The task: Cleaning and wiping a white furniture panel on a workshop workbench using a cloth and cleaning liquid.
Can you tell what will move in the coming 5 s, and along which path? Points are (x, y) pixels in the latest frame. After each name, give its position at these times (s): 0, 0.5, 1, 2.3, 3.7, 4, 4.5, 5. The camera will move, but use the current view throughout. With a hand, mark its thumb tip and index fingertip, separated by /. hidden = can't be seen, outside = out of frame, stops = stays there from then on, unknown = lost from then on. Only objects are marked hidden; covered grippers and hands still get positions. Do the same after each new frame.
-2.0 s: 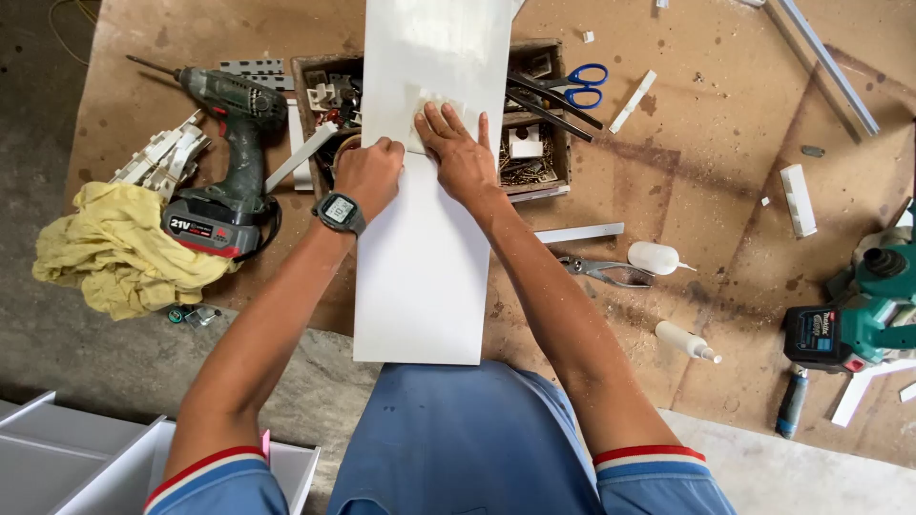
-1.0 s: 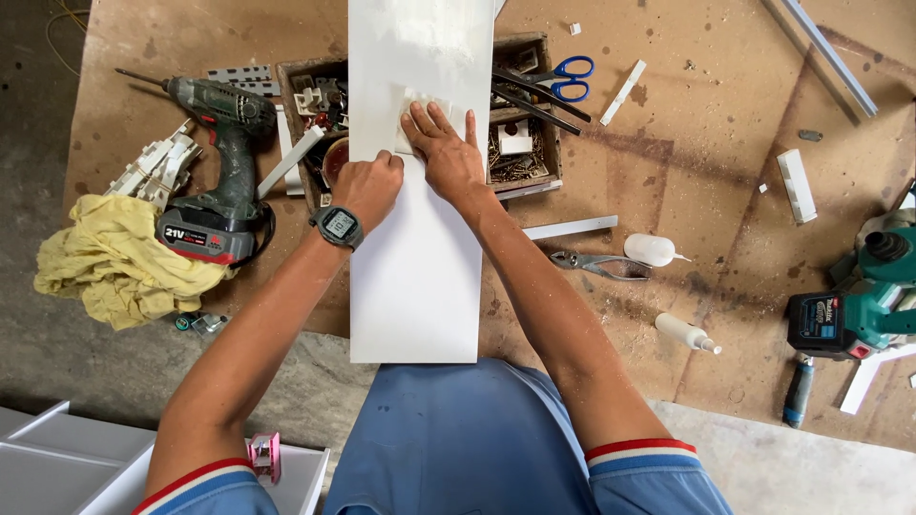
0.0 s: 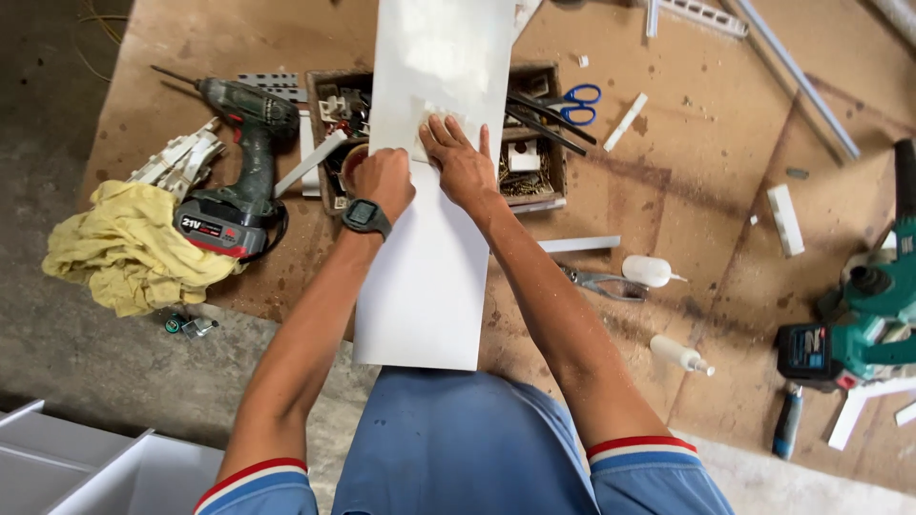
long glossy white panel: (432, 175) (443, 188) (444, 188) (426, 194) (428, 185) (426, 188) (426, 190) (426, 203)
small folded white cloth: (434, 132) (434, 149) (436, 149) (386, 134) (478, 18) (473, 94) (475, 74) (360, 146)
left hand: (399, 176)/(399, 173) (410, 202)/(371, 175) (402, 203)/(361, 182) (333, 372)/(346, 346) unknown
right hand: (433, 155)/(420, 128) (436, 168)/(423, 140) (436, 169)/(424, 141) (401, 158)/(375, 131) (455, 43)/(467, 5) (456, 114)/(479, 76) (441, 97)/(478, 58) (368, 200)/(355, 152)

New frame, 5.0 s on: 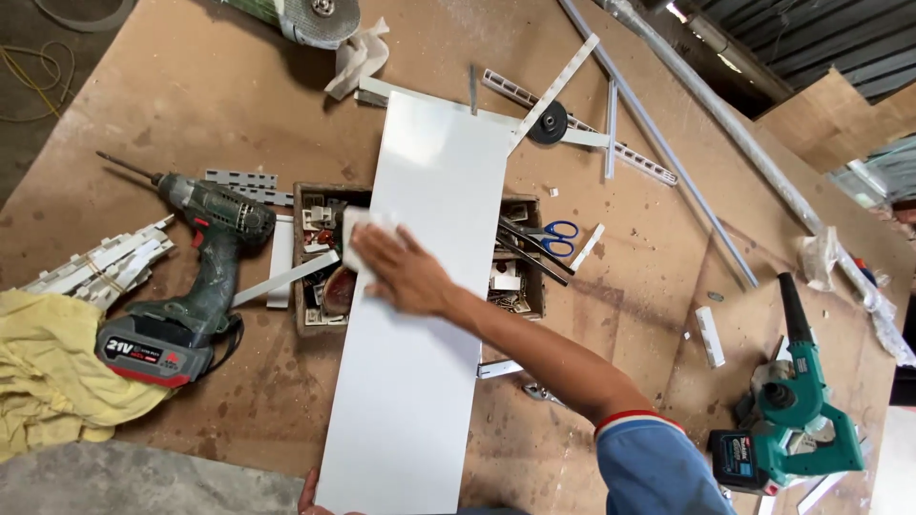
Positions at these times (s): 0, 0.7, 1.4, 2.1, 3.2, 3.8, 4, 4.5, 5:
long glossy white panel: (421, 298) (421, 260) (423, 311) (431, 313) (419, 290) (414, 291) (413, 298) (424, 301) (435, 296)
small folded white cloth: (359, 235) (392, 224) (349, 369) (447, 384) (361, 379) (363, 377) (373, 339) (426, 386) (435, 407)
left hand: (324, 504)/(317, 472) (314, 479)/(323, 438) outside/(341, 451) (320, 476)/(334, 445) (313, 467)/(330, 439) (314, 470)/(333, 443) (314, 467)/(332, 441) (346, 393)/(353, 383) (357, 383)/(355, 388)
right hand: (362, 294)/(352, 241) (401, 257)/(395, 218) (366, 423)/(346, 390) (440, 433)/(437, 388) (358, 421)/(342, 385) (363, 406)/(345, 377) (359, 390)/(344, 356) (422, 429)/(414, 394) (433, 449)/(425, 417)

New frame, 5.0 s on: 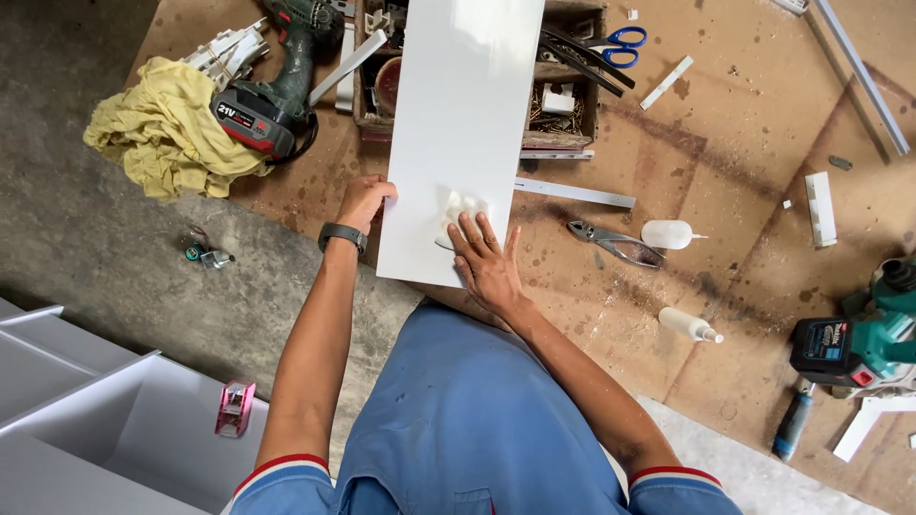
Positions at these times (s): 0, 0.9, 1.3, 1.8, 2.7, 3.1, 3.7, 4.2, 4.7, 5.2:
long glossy white panel: (461, 107) (458, 105) (460, 103) (447, 127) (449, 130) (461, 125) (534, 135) (542, 151) (528, 144) (526, 125)
small folded white cloth: (459, 219) (459, 218) (462, 217) (469, 180) (500, 239) (548, 264) (648, 263) (645, 271) (606, 277) (622, 269)
left hand: (394, 190)/(392, 194) (395, 189)/(394, 190) (399, 190)/(395, 192) (371, 233)/(388, 240) (380, 233)/(404, 250) (419, 241)/(443, 253) (531, 267)/(531, 266) (544, 269)/(544, 272) (544, 264)/(544, 264) (542, 263)/(541, 263)
right hand: (456, 258)/(450, 226) (456, 260)/(448, 229) (458, 258)/(450, 227) (464, 232)/(458, 197) (501, 265)/(505, 237) (552, 276)/(548, 260) (610, 277)/(601, 273) (635, 274)/(624, 261) (624, 273)/(594, 267) (616, 266)/(585, 272)

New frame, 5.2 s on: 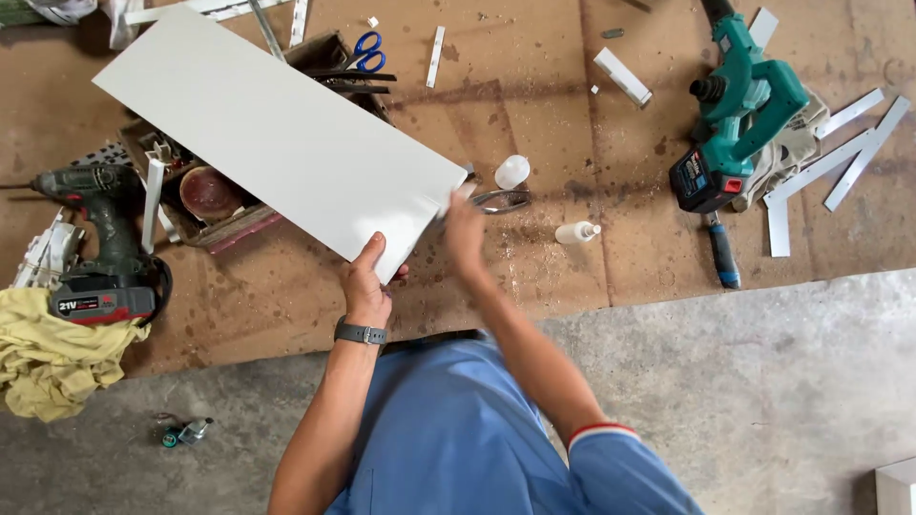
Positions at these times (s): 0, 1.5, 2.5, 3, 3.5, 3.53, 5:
long glossy white panel: (283, 140) (262, 142) (290, 199) (290, 199) (297, 201) (296, 204) (293, 233)
small folded white cloth: (458, 196) (439, 191) (416, 238) (405, 251) (400, 280) (397, 282) (361, 205)
left hand: (378, 234)/(386, 235) (372, 258)/(384, 261) (327, 294)/(344, 308) (371, 286)/(396, 290) (374, 294)/(390, 288) (373, 295)/(388, 287) (369, 377)/(382, 376)
right hand: (450, 197)/(435, 219) (433, 200)/(448, 200) (406, 243)/(410, 250) (395, 252)/(398, 261) (386, 285)/(394, 262) (385, 292)/(389, 256) (348, 217)/(371, 250)

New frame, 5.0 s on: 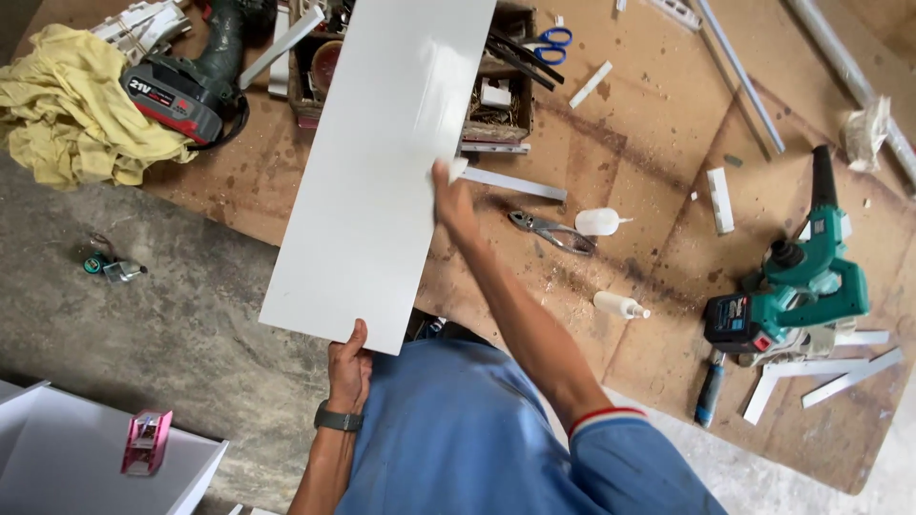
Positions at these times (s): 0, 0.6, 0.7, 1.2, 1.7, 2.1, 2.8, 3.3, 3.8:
long glossy white panel: (384, 150) (377, 161) (377, 161) (366, 164) (376, 155) (377, 151) (385, 138) (383, 135) (393, 104)
small folded white cloth: (455, 169) (419, 214) (433, 171) outside (323, 214) (341, 158) (370, 67) (414, 10) (367, 227)
left hand: (360, 320)/(370, 326) (329, 329)/(343, 321) (329, 327)/(344, 324) (318, 339)/(331, 339) (341, 330)/(347, 328) (341, 331)/(347, 330) (348, 328)/(355, 331) (359, 323)/(367, 322) (387, 303)/(387, 303)
right hand: (439, 171)/(431, 211) (412, 189)/(415, 195) (420, 163)/(423, 177) outside/(500, 3) (325, 213)/(319, 172) (404, 12)/outside (354, 121)/(363, 71) (397, 44)/(411, 5) (378, 250)/(370, 208)

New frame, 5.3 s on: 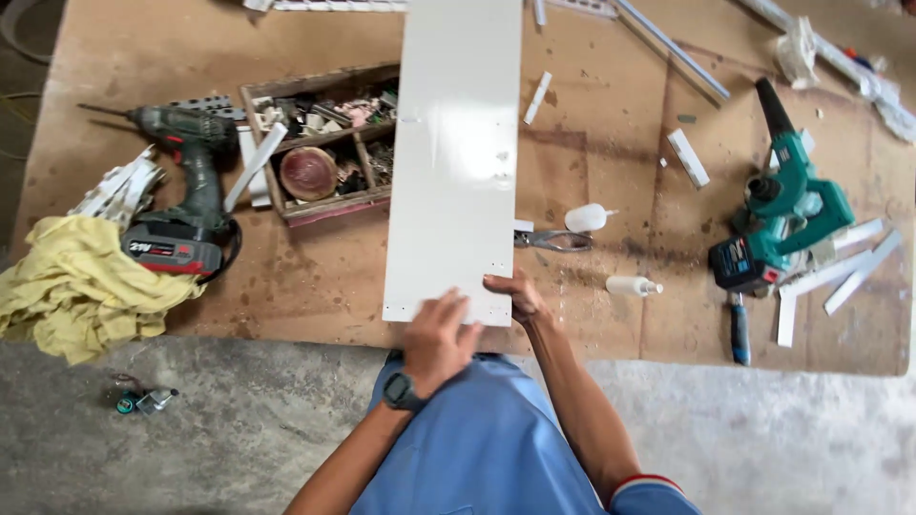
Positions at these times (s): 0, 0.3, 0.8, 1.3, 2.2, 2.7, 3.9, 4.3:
long glossy white panel: (457, 143) (463, 152) (363, 163) (389, 169) (369, 173) (355, 162) (378, 160) (380, 167)
small folded white cloth: hidden hidden (399, 287) (413, 177) hidden hidden hidden hidden
slim white nozzle bottle: (631, 286) (631, 286) (631, 286) (631, 286) (631, 286) (631, 286) (615, 270) (460, 211)
left hand: (478, 325)/(464, 296) (437, 313)/(420, 274) (370, 327)/(350, 283) (387, 343)/(378, 296) (355, 315)/(358, 305) (344, 304)/(344, 295) (373, 136)/(352, 134) (367, 137)/(350, 131)
right hand: (487, 278)/(477, 267) (473, 290)/(473, 265) (407, 271)/(393, 272) (397, 190)/(406, 162) (370, 249)/(344, 223) (379, 223)/(343, 208) (603, 254)/(619, 247) (455, 210)/(472, 155)

